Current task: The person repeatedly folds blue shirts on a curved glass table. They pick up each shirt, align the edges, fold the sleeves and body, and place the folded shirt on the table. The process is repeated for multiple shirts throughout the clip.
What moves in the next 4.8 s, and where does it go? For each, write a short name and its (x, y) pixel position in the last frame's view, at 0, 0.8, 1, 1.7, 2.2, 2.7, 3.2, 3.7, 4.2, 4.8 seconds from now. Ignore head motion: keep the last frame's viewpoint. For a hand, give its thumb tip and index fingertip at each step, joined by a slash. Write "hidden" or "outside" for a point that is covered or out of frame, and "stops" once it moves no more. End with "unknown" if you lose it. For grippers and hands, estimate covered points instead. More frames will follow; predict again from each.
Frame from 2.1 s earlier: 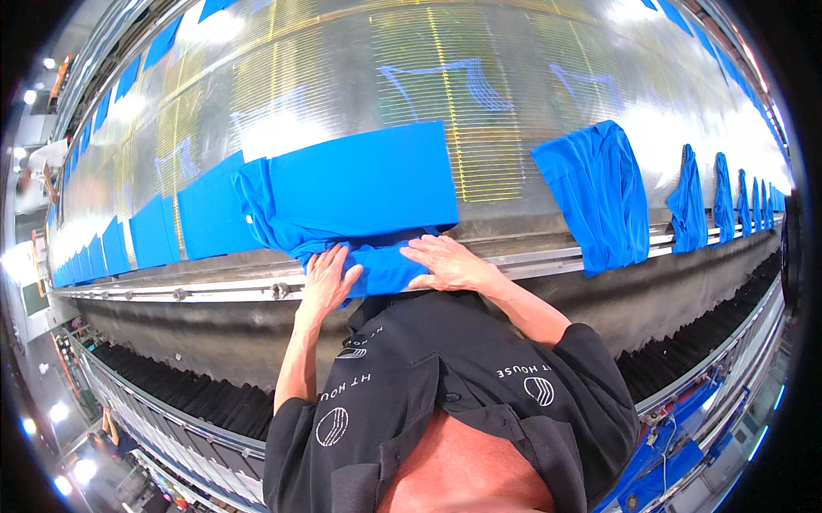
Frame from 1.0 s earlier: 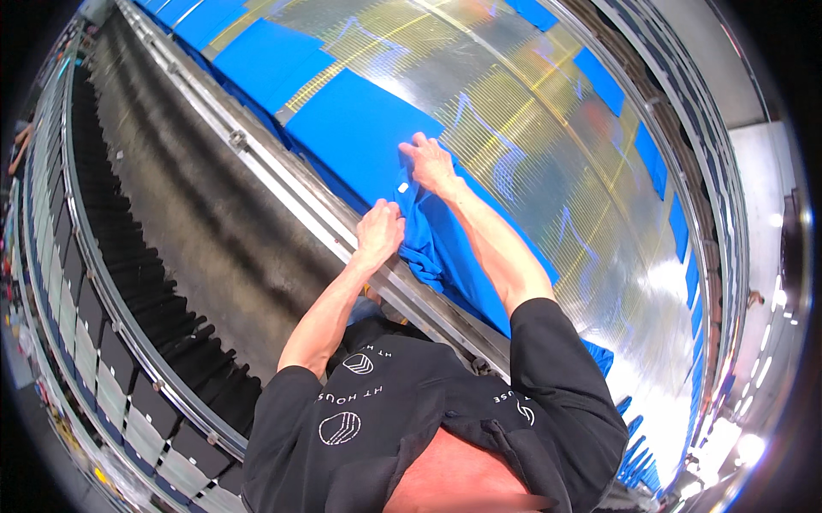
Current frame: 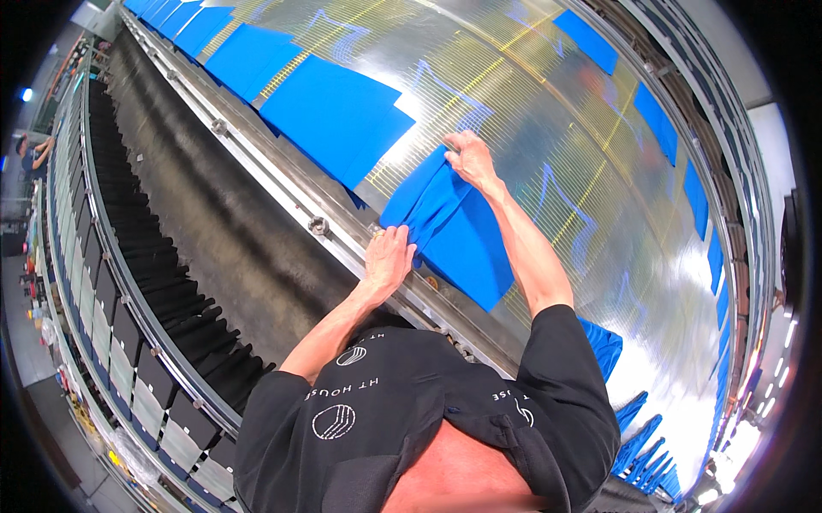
blue shirt: (452, 228) (459, 227) (459, 227) (456, 226) (458, 229) (422, 205) (408, 197) (453, 218) stops
left hand: (411, 246)/(404, 231) (418, 253)/(414, 250) (430, 261)/(426, 258) (410, 245)/(407, 240) (421, 248)/(417, 245) (343, 191)/(342, 194) (327, 195)/(324, 195) (445, 264)/(439, 260) (468, 288)/(464, 280) (473, 297)/(470, 284)
right hand: (453, 151)/(452, 139) (484, 182)/(483, 178) (495, 191)/(497, 184) (491, 182)/(490, 181) (475, 158)/(477, 159) (376, 96)/(374, 101) (371, 93)/(369, 94) (501, 180)/(502, 181) (524, 206)/(524, 208) (526, 215)/(525, 213)

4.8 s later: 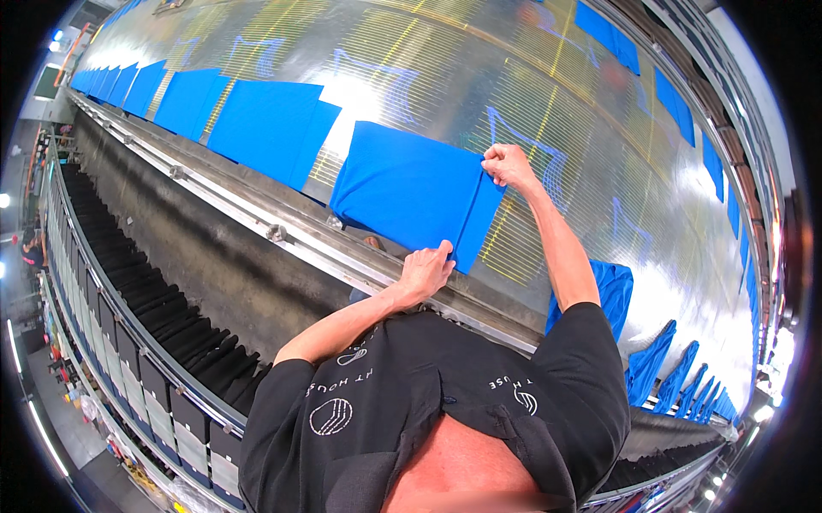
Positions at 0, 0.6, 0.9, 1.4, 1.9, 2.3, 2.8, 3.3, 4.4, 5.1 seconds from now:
left hand: (451, 262)/(446, 250) (449, 265)/(448, 249) (351, 196)/(348, 191) (338, 178)/(334, 181) (354, 147)/(344, 146) (357, 138)/(347, 127) (388, 168)/(378, 131) (373, 208)/(364, 164) (337, 216)/(353, 166) (368, 214)/(350, 180)
right hand: (485, 164)/(485, 163) (447, 172)/(470, 143) (427, 188)/(451, 156) (404, 192)/(430, 159) (405, 193)/(429, 161) (404, 193)/(429, 161) (408, 185)/(434, 156) (383, 230)/(401, 195) (406, 288)/(414, 267) (471, 309)/(482, 295)

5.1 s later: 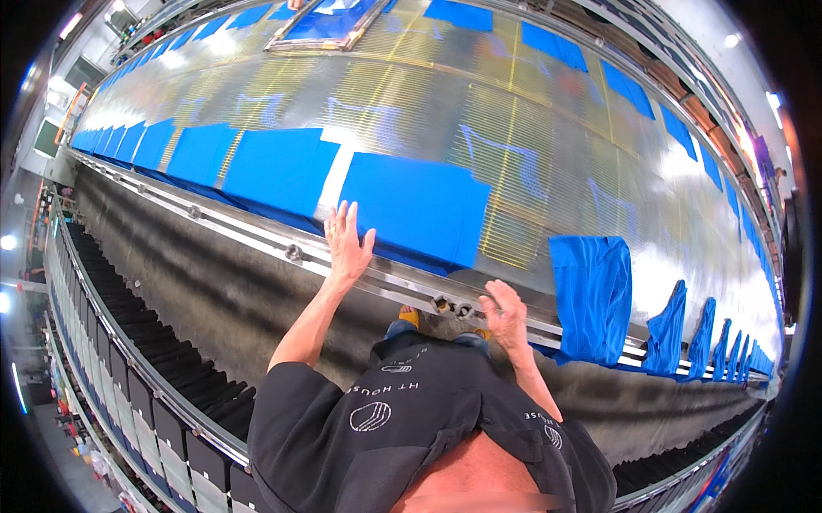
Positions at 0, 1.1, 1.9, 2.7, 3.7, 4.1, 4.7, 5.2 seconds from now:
blue shirt: (592, 298) (586, 292) (571, 312) (568, 311) (558, 302) (561, 301) (555, 304) (564, 303)
left hand: (374, 231)/(354, 202) (563, 299)/(558, 302) (532, 302)/(520, 293) (520, 299)/(493, 297) (504, 282)/(494, 284) (501, 270)/(495, 264) (518, 296)/(504, 288) (490, 249)/(490, 248)
right hand: (481, 299)/(488, 286) (588, 307)/(588, 308) (633, 329)/(628, 333) (627, 309)/(625, 315) (632, 312)/(629, 316) (644, 251)/(640, 254) (592, 324)/(593, 324) (618, 322)/(619, 323)

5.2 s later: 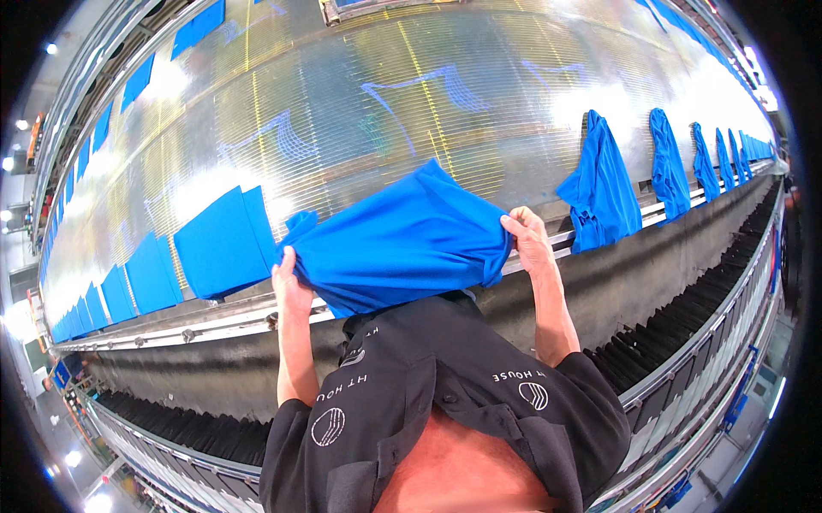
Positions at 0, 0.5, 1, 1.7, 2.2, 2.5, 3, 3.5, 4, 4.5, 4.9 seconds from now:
blue shirt: (396, 246) (375, 259) (362, 258) (358, 217) (360, 225) stops
left hand: (286, 245)/(295, 238) (294, 266)/(297, 259) (241, 242)/(247, 236) (241, 208)/(247, 205) (235, 229)/(243, 228) (234, 239)/(244, 237) (237, 245)/(245, 242) (235, 247)/(243, 245) (237, 247)/(243, 246) (239, 246)/(239, 246) (248, 233)/(215, 231)
right hand: (500, 219)/(507, 217) (492, 267)/(488, 261) (503, 211)/(506, 209) (447, 182)/(448, 170) (442, 202)/(441, 196) (444, 206)/(443, 200) (443, 211)/(443, 205) stops

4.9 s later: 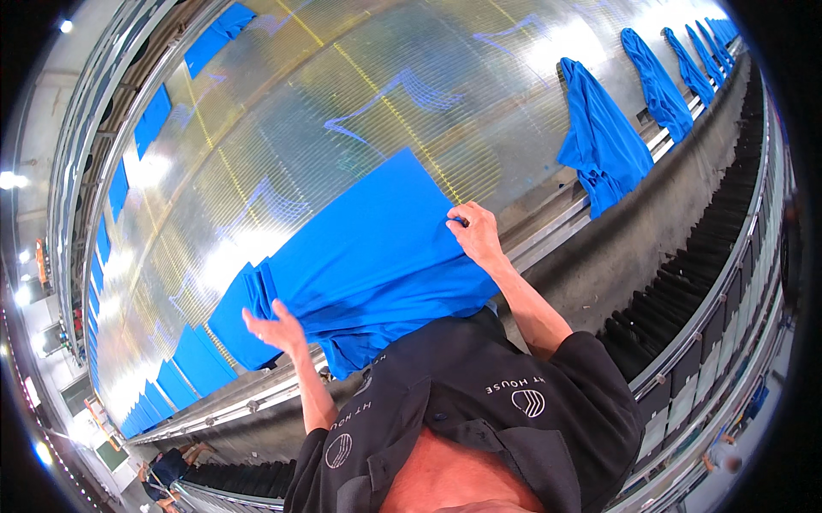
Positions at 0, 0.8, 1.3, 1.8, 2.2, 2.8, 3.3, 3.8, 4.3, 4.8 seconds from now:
blue shirt: (375, 264) (379, 266) (382, 264) (365, 268) (355, 270) (360, 288) (364, 268) (360, 267) (350, 241) (345, 266)
left hand: (274, 301)/(243, 310) (435, 208)/(416, 171) (429, 194)/(408, 162) (429, 253)/(406, 226) (364, 354)/(351, 362) (359, 359)/(355, 354) (384, 322)/(364, 310) (348, 322)/(341, 322) (307, 325)/(303, 326) (316, 318)/(304, 324)
right hand: (449, 224)/(451, 216) (450, 222)/(450, 217) (470, 226)/(473, 218) (489, 222)/(489, 214) (505, 281)/(505, 284) (513, 273)/(512, 263) (457, 253)/(457, 242) (475, 246)/(493, 233) (380, 256)/(375, 240) (268, 267)/(265, 272)

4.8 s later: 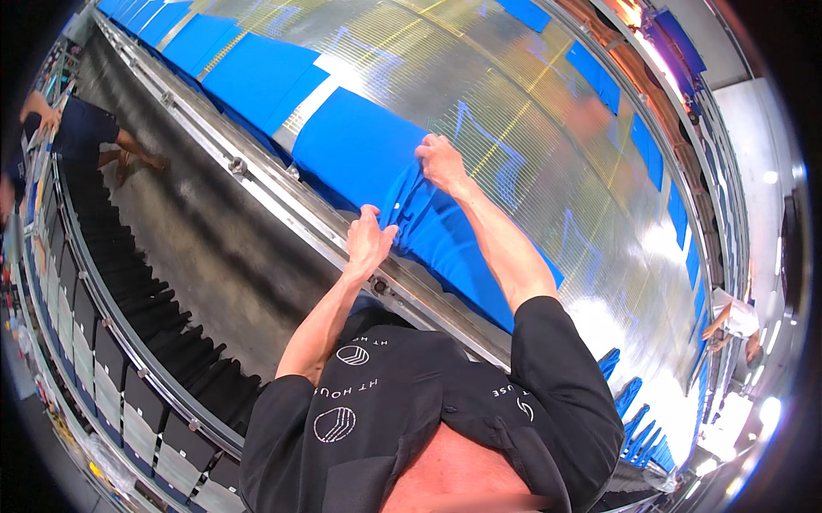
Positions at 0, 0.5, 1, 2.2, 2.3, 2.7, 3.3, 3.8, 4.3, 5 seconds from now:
blue shirt: (462, 250) (482, 264) (474, 259) (481, 258) stops
left hand: (392, 228)/(373, 213) (449, 278)/(441, 263) (444, 283)/(441, 268) (456, 299)/(454, 284) (456, 298)/(452, 288) (462, 297)/(459, 294) (463, 300)/(456, 295) (464, 302)/(460, 295) (465, 301)/(460, 298) (488, 315)/(483, 306)
right hand: (427, 161)/(419, 157) (494, 202)/(490, 194) (465, 191)/(462, 182) (491, 214)/(490, 218) (496, 221)/(494, 223) (492, 220)/(501, 222) (499, 212)/(497, 212) (501, 210)/(497, 211) (502, 210)/(498, 210) (532, 225)/(528, 223)

